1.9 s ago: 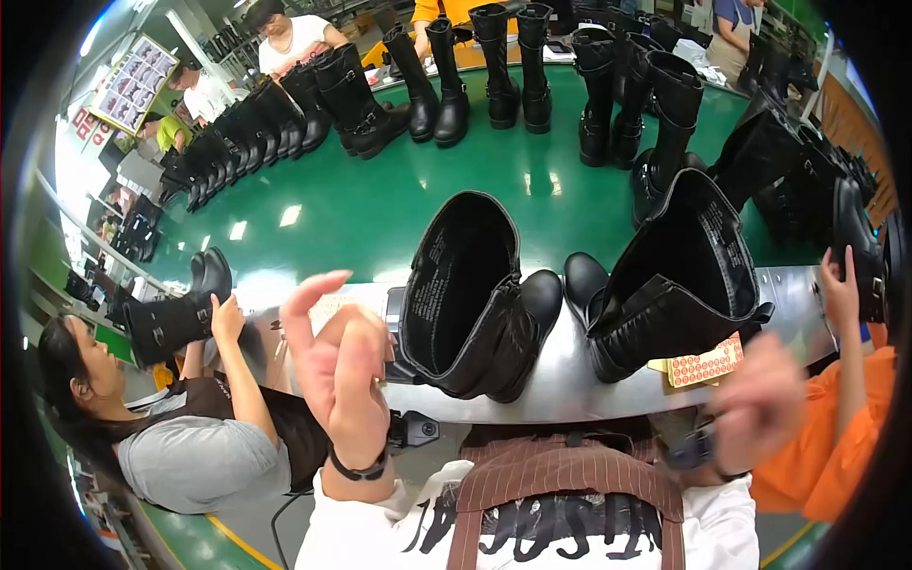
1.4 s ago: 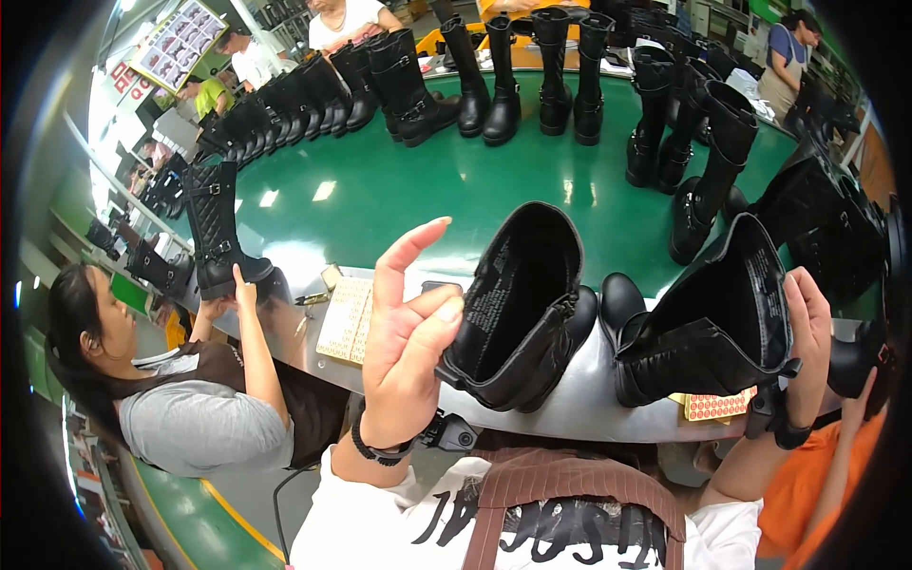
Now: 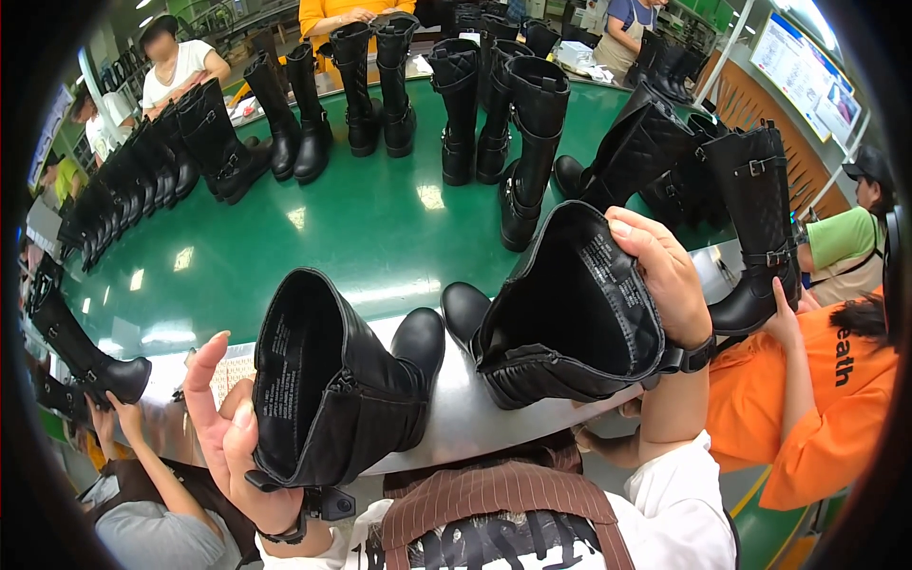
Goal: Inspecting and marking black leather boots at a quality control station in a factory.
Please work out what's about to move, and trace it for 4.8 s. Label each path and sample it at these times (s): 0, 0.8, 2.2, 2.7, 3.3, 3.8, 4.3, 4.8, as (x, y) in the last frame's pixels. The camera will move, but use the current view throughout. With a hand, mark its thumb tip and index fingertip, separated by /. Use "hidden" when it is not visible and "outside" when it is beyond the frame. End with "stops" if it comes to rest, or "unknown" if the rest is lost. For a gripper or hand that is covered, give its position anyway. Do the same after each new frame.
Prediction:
black quilted tall boot, left foot: (346, 385) (348, 375) (349, 413) (339, 394) (340, 358) (330, 352) (361, 349) (336, 364)
black quilted tall boot, right foot: (563, 313) (587, 314) (587, 314) (587, 314) (587, 314) (587, 314) (587, 314) (598, 332)
left hand: (243, 416)/(217, 331) (343, 427)/(318, 401) outside/(346, 569) outside/(324, 531) (421, 426)/(210, 406) (423, 429)/(402, 405) (430, 424)/(409, 399) (532, 363)/(500, 299)
right hand: (614, 228)/(607, 250) (472, 449)/(460, 415) (387, 328)/(386, 319) (397, 319)/(423, 344) (436, 392)/(422, 340) (427, 412)/(442, 424) (471, 526)/(462, 503) (656, 412)/(665, 399)

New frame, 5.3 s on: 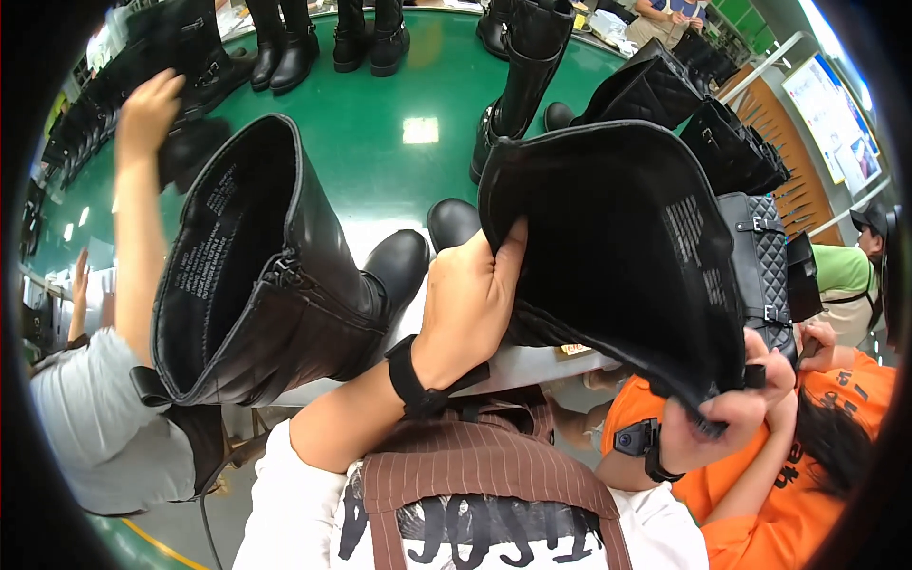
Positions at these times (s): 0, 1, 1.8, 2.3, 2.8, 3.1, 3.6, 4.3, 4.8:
black quilted tall boot, left foot: (278, 278) (278, 278) (302, 282) (313, 241) (325, 255) (322, 260) (331, 259) (312, 258) (246, 291)
black quilted tall boot, right foot: (606, 256) (599, 249) (582, 249) (577, 236) (567, 240) (567, 241) (563, 249) (542, 237) (555, 218)
left hand: (515, 236)/(509, 245) (510, 317)/(512, 339) (369, 405)/(343, 385) (415, 297)/(410, 255) (407, 303)/(419, 257) (406, 308)/(416, 263) (412, 311)/(428, 270) (405, 314)/(406, 266) (380, 303)/(364, 259)
right hand: (666, 379)/(710, 395) (509, 335)/(516, 313) (516, 350)/(523, 291) (549, 281)/(514, 260) (540, 291)/(498, 257) (544, 297)/(494, 260) (542, 298)/(494, 262) (527, 287)/(473, 260) (479, 289)/(464, 237)

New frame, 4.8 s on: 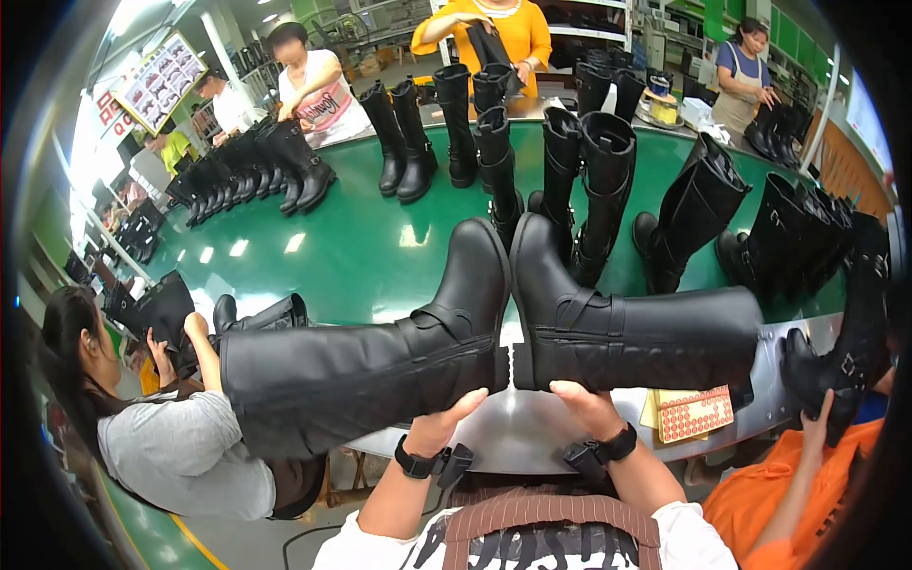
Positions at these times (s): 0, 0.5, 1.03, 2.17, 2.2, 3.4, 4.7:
black quilted tall boot, left foot: (378, 368) (542, 412) (502, 252) (513, 258) (514, 258) (584, 56) (581, 107)
black quilted tall boot, right foot: (627, 331) (629, 406) (622, 242) (611, 253) (611, 253) (628, 19) (618, 113)
left hand: (478, 392)/(471, 359) (479, 348)/(505, 332) (472, 349)/(516, 334) (481, 359)/(508, 334) (482, 360)/(514, 336) (488, 342)/(528, 338) (474, 359)/(487, 355)
right hand: (555, 388)/(550, 347) (601, 336)/(576, 322) (639, 344)/(598, 330) (637, 354)/(604, 335) (635, 355)/(602, 336) outside (523, 55)/(544, 52)

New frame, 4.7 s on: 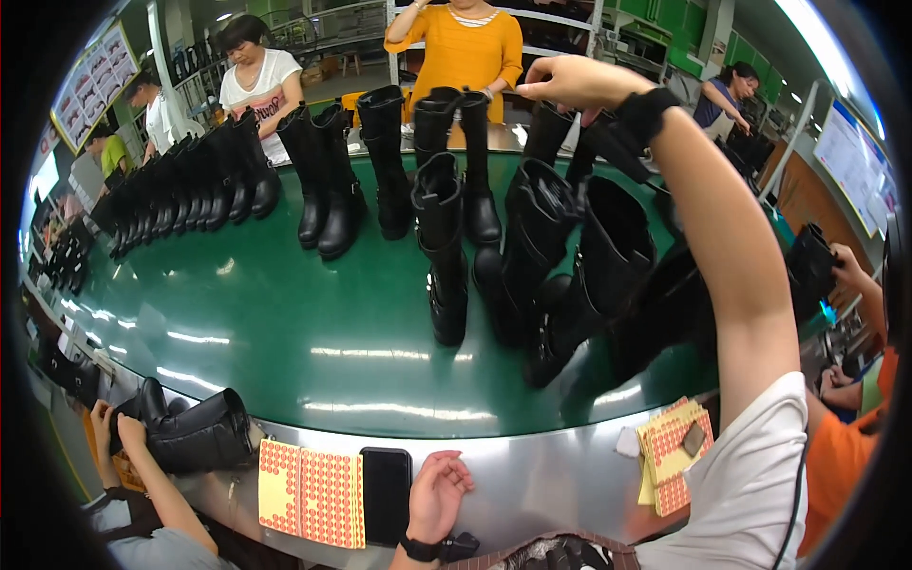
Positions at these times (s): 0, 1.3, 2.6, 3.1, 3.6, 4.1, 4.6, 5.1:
black buckled tall boot, left foot: (443, 254) (443, 254) (443, 254) (431, 241) (462, 342) (559, 475) outside outside
black buckled tall boot, right foot: (524, 254) (499, 370) (567, 381) (473, 254) (503, 309) (640, 491) (733, 495) (733, 495)
black tall boot with straps: (591, 282) (591, 282) (602, 266) (591, 278) (615, 289) (643, 357) stops
left hand: (442, 461)/(456, 455) (557, 440)/(530, 397) (568, 460)/(542, 415) (483, 277)/(459, 273) (519, 374)/(490, 367) (581, 539)/(571, 507) outside outside
right hand: (513, 90)/(533, 85) outside/(827, 455) (590, 336)/(601, 323) (592, 332)/(603, 318) (601, 377)/(625, 335) (597, 553)/(630, 467) (675, 542)/(720, 509) (621, 524)/(627, 506)

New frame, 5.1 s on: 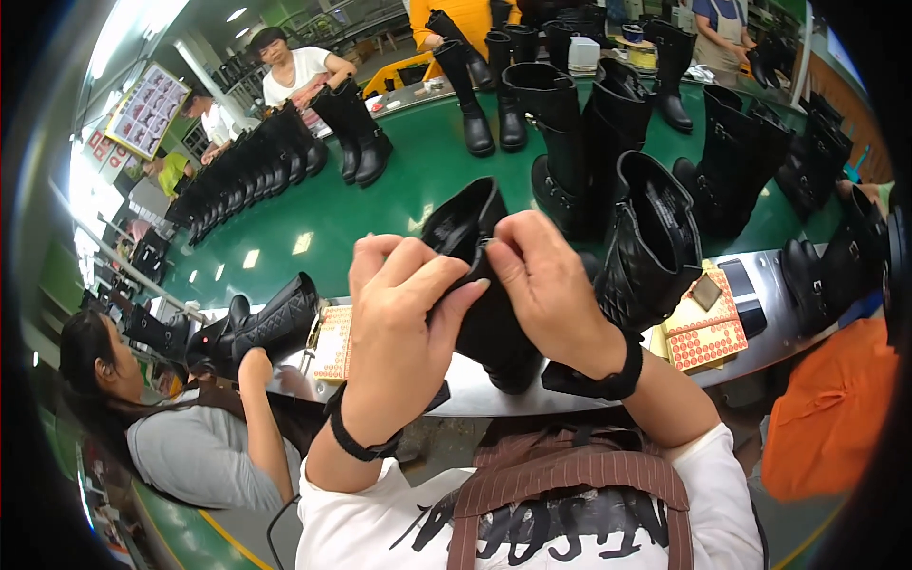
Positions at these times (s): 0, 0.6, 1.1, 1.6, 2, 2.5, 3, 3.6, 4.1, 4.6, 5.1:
black buckled tall boot, left foot: (484, 278) (487, 290) (483, 282) (485, 350) (462, 344) (472, 295) (433, 289) (446, 306) (450, 299) (434, 281) (462, 273)
black buckled tall boot, right foot: (644, 249) (644, 249) (644, 249) (644, 249) (644, 249) (644, 249) (644, 249) (644, 249) (644, 249) (644, 249) (652, 277)
left hand: (474, 286)/(459, 267) (458, 224)/(442, 248) (444, 216)/(421, 229) (432, 490)/(453, 474) (398, 480)/(415, 468) (413, 305)/(379, 270) (509, 381)/(465, 338) (519, 399)/(508, 378) (520, 395)/(513, 378) (507, 352)/(482, 328) (571, 326)/(583, 311)
right hand: (491, 245)/(500, 236) (529, 343)/(539, 347) (536, 361)/(547, 363) (515, 282)/(523, 284) (517, 282)/(517, 291) (532, 292)/(531, 272) (531, 367)/(538, 359) (536, 383)/(545, 379) (529, 377)/(540, 395) (574, 404)/(570, 359) (659, 346)/(701, 325)

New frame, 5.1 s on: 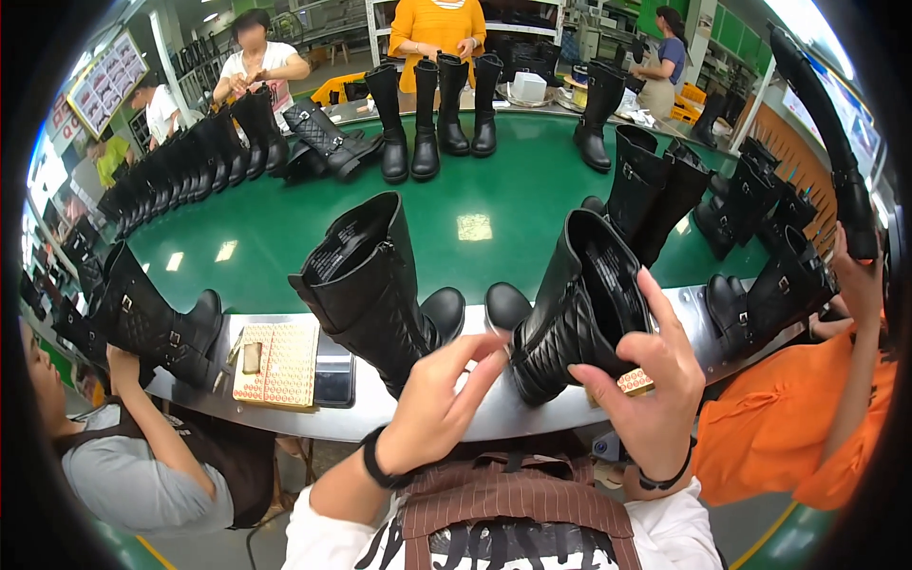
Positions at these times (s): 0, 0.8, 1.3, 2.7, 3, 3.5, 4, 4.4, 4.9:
black buckled tall boot, left foot: (378, 296) (378, 296) (378, 296) (378, 296) (378, 296) (361, 305) (397, 307) (401, 316) (451, 334)
black buckled tall boot, right foot: (573, 311) (590, 297) (589, 324) (587, 311) (578, 302) (604, 306) (593, 304) (581, 309) (601, 276)
left hand: (490, 356)/(502, 341) (529, 338)/(522, 346) (556, 310)/(539, 274) (528, 352)/(521, 372) (481, 420)/(464, 412) (437, 363)/(432, 338) (435, 350)/(448, 326) (436, 357)/(449, 332) (472, 362)/(484, 360)
right hand: (580, 375)/(622, 356) (637, 273)/(651, 269) (644, 418)/(626, 409) (539, 389)/(549, 364) (544, 399)/(553, 346) (543, 366)/(546, 334) (567, 349)/(533, 332) (561, 348)/(528, 334) (581, 326)/(563, 325)

